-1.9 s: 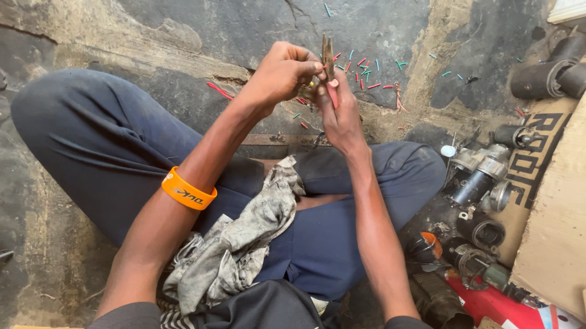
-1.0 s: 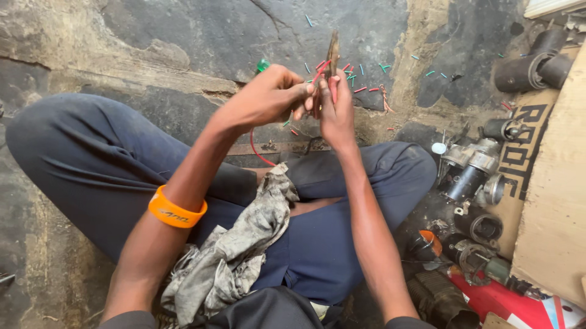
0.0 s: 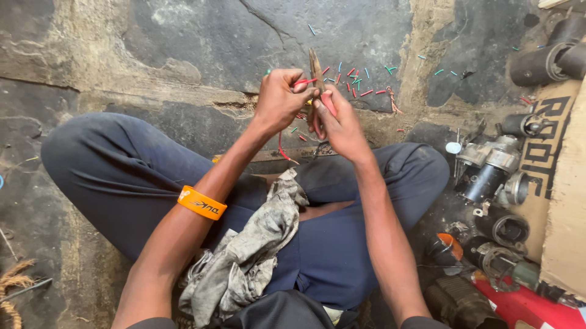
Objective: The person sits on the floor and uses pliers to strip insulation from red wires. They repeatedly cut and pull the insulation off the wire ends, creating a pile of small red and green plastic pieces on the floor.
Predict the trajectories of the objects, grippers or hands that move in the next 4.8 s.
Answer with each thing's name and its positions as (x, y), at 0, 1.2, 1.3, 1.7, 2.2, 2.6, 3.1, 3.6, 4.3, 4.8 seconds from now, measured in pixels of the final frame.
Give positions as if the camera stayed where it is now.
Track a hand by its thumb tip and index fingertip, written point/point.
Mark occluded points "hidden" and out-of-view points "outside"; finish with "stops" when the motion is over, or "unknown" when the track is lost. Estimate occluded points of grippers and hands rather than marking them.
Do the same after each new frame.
red-handled pliers: (320, 88) (294, 101) (304, 96) (317, 94) (325, 126) (325, 119) (310, 98) (316, 94) stops
short red wire: (280, 144) (282, 93) (300, 99) (313, 103) (284, 153) (303, 111) (302, 93) (278, 128) (280, 123) (287, 131)
left hand: (315, 89)/(288, 94) (264, 37)/(277, 35) (288, 60)/(289, 52) (307, 98)/(303, 92) (316, 125)/(303, 137) (307, 116)/(306, 121) (299, 93)/(299, 95) (308, 89)/(311, 110) (310, 90)/(312, 106) (310, 93)/(312, 101)
right hand: (316, 102)/(311, 102) (294, 109)/(291, 106) (304, 105)/(301, 103) (318, 106)/(318, 89) (324, 133)/(324, 138) (322, 129)/(323, 136) (306, 113)/(310, 83) (308, 108)/(314, 80) (313, 110)/(318, 82) (316, 107)/(315, 81)

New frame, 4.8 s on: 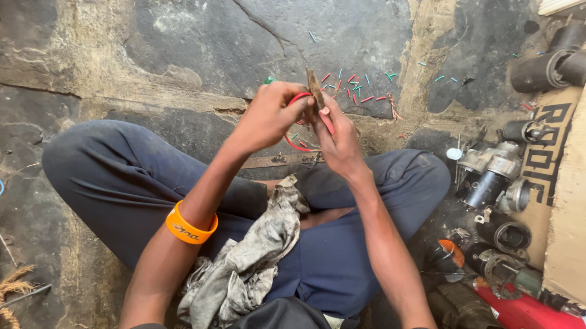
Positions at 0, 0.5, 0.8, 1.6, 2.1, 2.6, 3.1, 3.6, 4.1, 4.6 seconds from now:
red-handled pliers: (319, 101) (316, 102) (319, 101) (314, 101) (328, 142) (339, 105) (306, 131) (310, 146) (314, 174) (291, 121)
short red wire: (287, 139) (284, 137) (281, 133) (308, 102) (281, 164) (305, 141) (280, 94) (297, 133) (301, 178) (276, 122)
left hand: (310, 100)/(313, 109) (309, 100)/(311, 112) (309, 100)/(309, 115) (308, 108)/(301, 105) (320, 145)/(313, 142) (314, 99)/(317, 120) (275, 76)/(281, 70) (300, 155)/(296, 153) (302, 188)/(291, 190) (286, 130)/(279, 137)
right hand: (317, 115)/(315, 89) (312, 117)/(311, 92) (314, 118)/(320, 90) (316, 122)/(315, 89) (327, 151)/(328, 157) (336, 117)/(330, 109) (305, 140)/(298, 135) (311, 161)/(312, 158) (319, 180)/(320, 187) (293, 140)/(286, 135)

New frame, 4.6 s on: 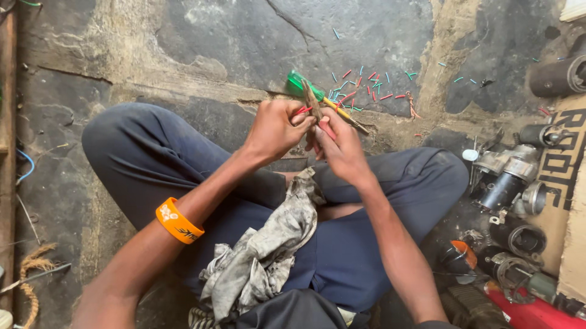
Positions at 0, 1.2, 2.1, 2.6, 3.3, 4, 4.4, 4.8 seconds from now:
red-handled pliers: (316, 111) (328, 111) (329, 109) (327, 104) (325, 108) (322, 108) (324, 106) (322, 99)
short red wire: (301, 111) (312, 104) (315, 102) (308, 105) (309, 99) (310, 107) (310, 104) (309, 100)
left hand: (311, 119)/(303, 126) (313, 103)/(318, 121) (312, 102)/(316, 120) (316, 106)/(314, 112) (314, 104)/(317, 119) (316, 112)/(309, 115) (322, 112)/(298, 118) (321, 102)/(322, 112)
right hand: (317, 130)/(310, 125) (319, 116)/(321, 98) (321, 116)/(324, 94) (326, 118)/(320, 102) (319, 118)/(315, 102) (324, 121)/(319, 103) (323, 119)/(317, 103) (320, 116)/(318, 102)

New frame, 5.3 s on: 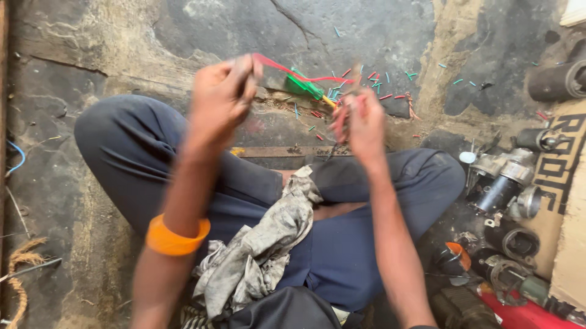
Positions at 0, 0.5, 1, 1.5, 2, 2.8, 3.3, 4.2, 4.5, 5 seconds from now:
red-handled pliers: (353, 99) (370, 93) (356, 98) (346, 103) (325, 105) (320, 118) (331, 125) (333, 122) (339, 129) (338, 107)
short red wire: (300, 77) (303, 92) (289, 107) (325, 112) (308, 65) (310, 104) (320, 113) (317, 115) (321, 123) (328, 100)
dirty grey rag: (258, 243) (277, 235) (261, 245) stops
left hand: (256, 57)/(270, 75) (257, 261)/(271, 216) (242, 294)/(245, 260) (324, 117)/(324, 147) (321, 72)/(316, 52) (308, 110)/(301, 112) (322, 113)/(317, 121) (326, 128)/(314, 124) (329, 135)/(316, 131) (330, 108)/(324, 110)
right hand: (348, 97)/(344, 97) (366, 94)/(361, 94) (351, 103)/(348, 104) (345, 109)/(338, 104) (324, 110)/(320, 109) (317, 127)/(314, 118) (325, 133)/(326, 142) (330, 137)/(326, 133) (336, 144)/(328, 131) (337, 123)/(336, 109)

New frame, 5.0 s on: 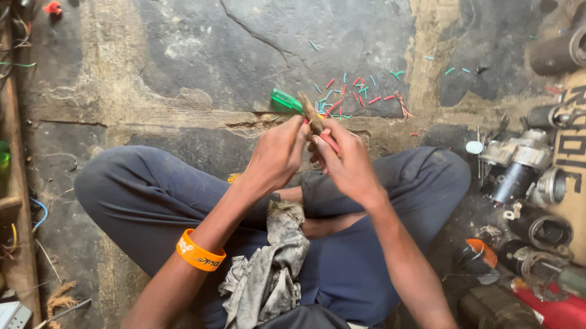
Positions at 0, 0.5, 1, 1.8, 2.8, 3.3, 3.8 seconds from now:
red-handled pliers: (317, 125) (312, 122) (355, 108) (314, 137) (311, 143) stops
short red wire: (305, 121) (296, 120) (284, 125) (276, 157) (320, 118) (330, 96) (385, 41)
left hand: (307, 129)/(303, 131) (313, 131)/(301, 135) (302, 129)/(282, 139) (279, 110)/(263, 120) (276, 101)/(281, 114) (217, 79)/(230, 97) (165, 120)/(123, 99)
right hand: (318, 141)/(316, 127) (316, 139)/(311, 125) (360, 106)/(351, 106) (318, 146)/(319, 131) (366, 102)/(363, 109) (410, 87)/(410, 97) (409, 86)/(406, 91)

